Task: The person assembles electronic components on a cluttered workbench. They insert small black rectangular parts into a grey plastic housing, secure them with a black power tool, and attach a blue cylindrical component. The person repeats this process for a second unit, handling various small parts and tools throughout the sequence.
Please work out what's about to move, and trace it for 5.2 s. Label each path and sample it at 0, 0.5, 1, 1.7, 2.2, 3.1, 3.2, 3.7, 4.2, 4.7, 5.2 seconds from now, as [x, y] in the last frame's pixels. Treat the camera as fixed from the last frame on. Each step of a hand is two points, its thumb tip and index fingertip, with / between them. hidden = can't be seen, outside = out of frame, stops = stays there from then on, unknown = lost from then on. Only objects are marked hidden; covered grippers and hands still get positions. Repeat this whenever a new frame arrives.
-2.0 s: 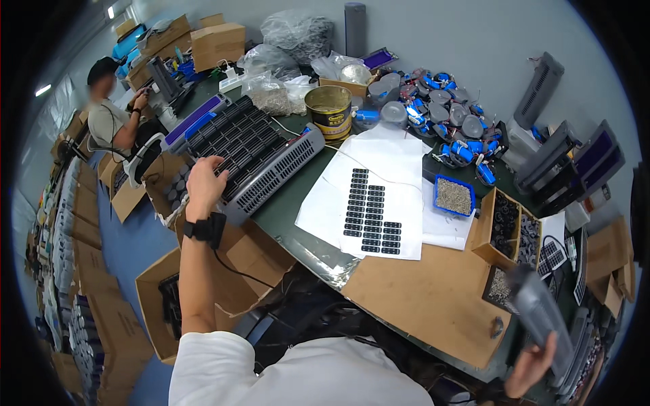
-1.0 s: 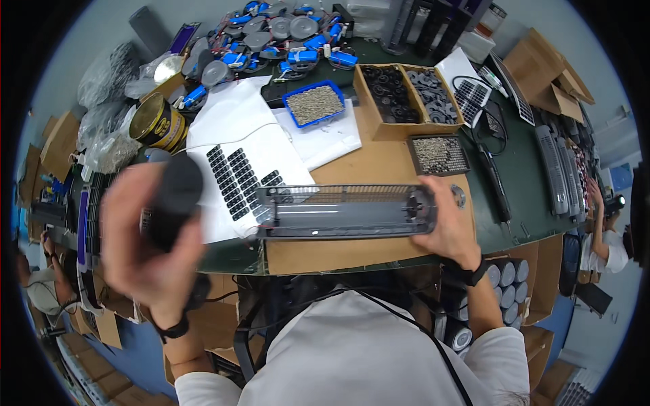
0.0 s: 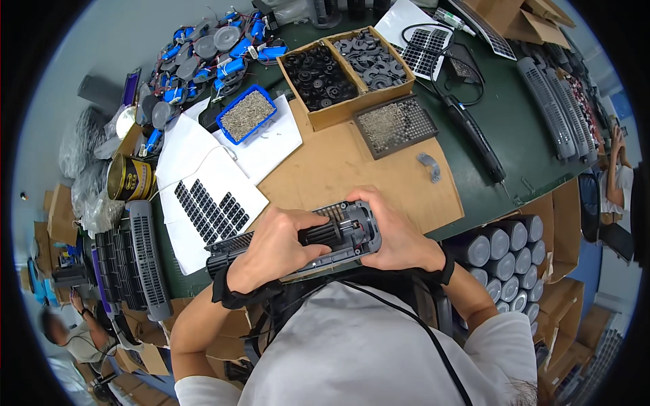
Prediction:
long grey plastic fan housing: [303, 244] [299, 233] [305, 230] [303, 231] [293, 232] [295, 232] [296, 232] [291, 225] [300, 223] [276, 244] [303, 233]
black cylindrical fan rotor: [284, 245] [275, 236] [282, 231] [282, 231] [285, 233] [295, 234] [298, 235] [293, 228] [293, 228] [293, 228] [293, 234]
small curved grey plastic piece: [430, 166] [430, 166] [429, 169] [499, 103] hidden hidden hidden hidden hidden hidden hidden
small black round bushing: hidden hidden hidden hidden hidden hidden hidden hidden hidden [253, 236] [240, 246]
left hand: [321, 251]/[321, 221] [324, 245]/[327, 220] [326, 241]/[327, 216] [329, 241]/[328, 218] [335, 239]/[337, 217] [225, 224]/[219, 237] [229, 225]/[223, 239] [277, 259]/[249, 233] [309, 254]/[296, 239] [252, 244]/[248, 227] [238, 252]/[236, 238]
right hand: [361, 250]/[353, 197] [355, 250]/[352, 197] [434, 179]/[428, 168] [492, 109]/[501, 90] [361, 205]/[355, 208] [367, 186]/[365, 207] [368, 185]/[364, 207] [357, 118]/[359, 116] [342, 100]/[337, 97] [262, 237]/[259, 230] [322, 236]/[318, 212]

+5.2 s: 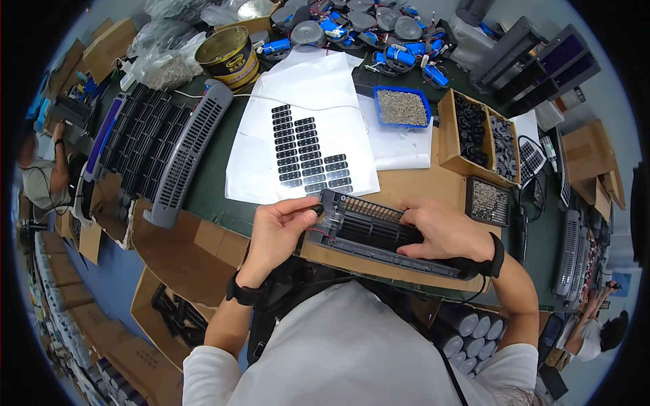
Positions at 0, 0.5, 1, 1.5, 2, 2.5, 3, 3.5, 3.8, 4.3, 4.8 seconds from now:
long grey plastic fan housing: [386, 235] [394, 243] [392, 244] [404, 242] [410, 243] [389, 237] [391, 237] [389, 236] [402, 243] stops
black cylindrical fan rotor: [381, 232] [389, 241] [386, 241] [402, 240] stops
small black round bushing: [318, 209] [332, 226] [338, 225] hidden hidden hidden hidden hidden hidden hidden hidden
small grey plastic retaining bracket: hidden hidden hidden [502, 159] [419, 193] [334, 205] [344, 213] stops
left hand: [312, 213]/[318, 199] [327, 234]/[330, 222] [335, 225]/[330, 225] [332, 206]/[325, 213] [351, 211]/[353, 196] [321, 213]/[323, 200] [339, 216]/[340, 209] [342, 213]/[339, 185] [319, 177]/[317, 152] [398, 140]/[406, 138] [393, 148]/[392, 149]
right hand: [406, 249]/[412, 228] [411, 255]/[414, 233] [406, 257]/[410, 234] [503, 160]/[501, 152] [419, 210]/[412, 208] [395, 259]/[393, 201] [398, 266]/[391, 206] [396, 269]/[391, 207] [458, 219]/[455, 178] [417, 144]/[413, 143] [425, 150]/[422, 138]

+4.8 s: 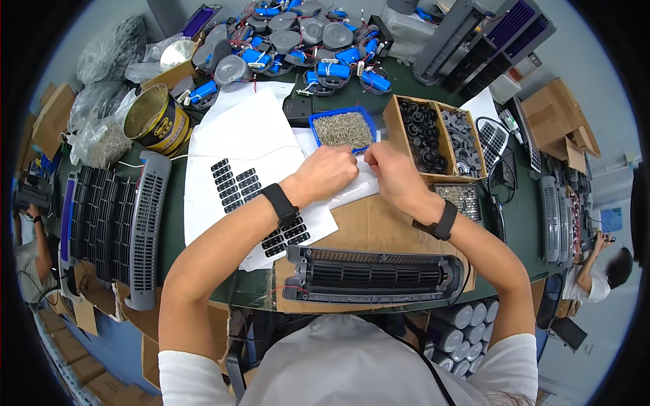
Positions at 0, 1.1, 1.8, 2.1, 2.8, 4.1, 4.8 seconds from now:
black corded electric screwdriver: [498, 215] [498, 215] [498, 215] [498, 215] [498, 215] [460, 220] [406, 222]
left hand: [343, 174]/[343, 174] [289, 281]/[289, 268] [307, 273]/[298, 243] [317, 294]/[298, 223] [325, 293]/[302, 223] [327, 265]/[313, 232] [333, 272]/[316, 235]
right hand: [377, 168]/[371, 157] [339, 266]/[335, 262] [337, 257]/[331, 249] [317, 248]/[316, 240] [326, 238]/[314, 231] [533, 251]/[448, 173] [435, 272]/[338, 203]

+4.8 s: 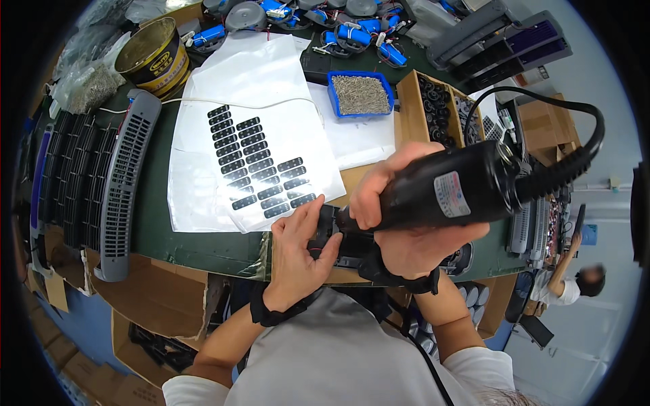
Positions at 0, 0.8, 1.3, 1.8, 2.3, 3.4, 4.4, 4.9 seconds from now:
long grey plastic fan housing: [381, 244] [378, 239] [376, 238] [376, 236] [376, 236] [365, 231] [377, 231] [377, 233]
black corded electric screwdriver: [437, 191] [466, 230] [460, 224] [461, 225] [462, 229] [441, 259] [488, 218] [492, 227]
left hand: [336, 240]/[322, 198] [358, 273]/[328, 192] [357, 271]/[348, 223] [359, 273]/[345, 224] [359, 274]/[346, 225] [358, 271]/[344, 229] [326, 230]/[320, 212] [329, 217]/[323, 203]
right hand: [501, 234]/[382, 158] [533, 275]/[460, 186] [525, 264]/[449, 186] [524, 262]/[448, 183] [525, 264]/[451, 185] [478, 301]/[397, 220] [482, 220]/[496, 210] [434, 236]/[439, 229]

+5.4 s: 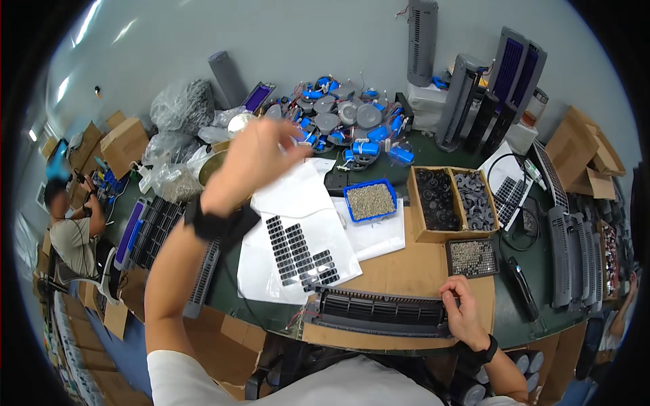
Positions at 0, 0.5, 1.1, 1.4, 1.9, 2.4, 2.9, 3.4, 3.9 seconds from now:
long grey plastic fan housing: [381, 313] [382, 320] [381, 318] [377, 328] stops
grey end cap with blue battery and wires: [281, 144] [279, 139] [285, 238] [327, 295] [337, 294] [339, 292] [341, 294] [300, 288] [218, 283]
left hand: [303, 150]/[296, 140] [282, 168]/[287, 140] [268, 228]/[294, 215] [305, 283]/[330, 271] [336, 304]/[333, 275] [345, 307]/[333, 270] [334, 304]/[335, 271] [308, 307]/[292, 267] [216, 285]/[213, 272]
right hand: [446, 293]/[444, 292] [446, 296]/[442, 298] [445, 302]/[442, 297] [437, 300]/[430, 290] [354, 321]/[348, 315] [356, 340]/[337, 331] [357, 314]/[352, 308] [347, 302]/[359, 311] [297, 327]/[295, 309]

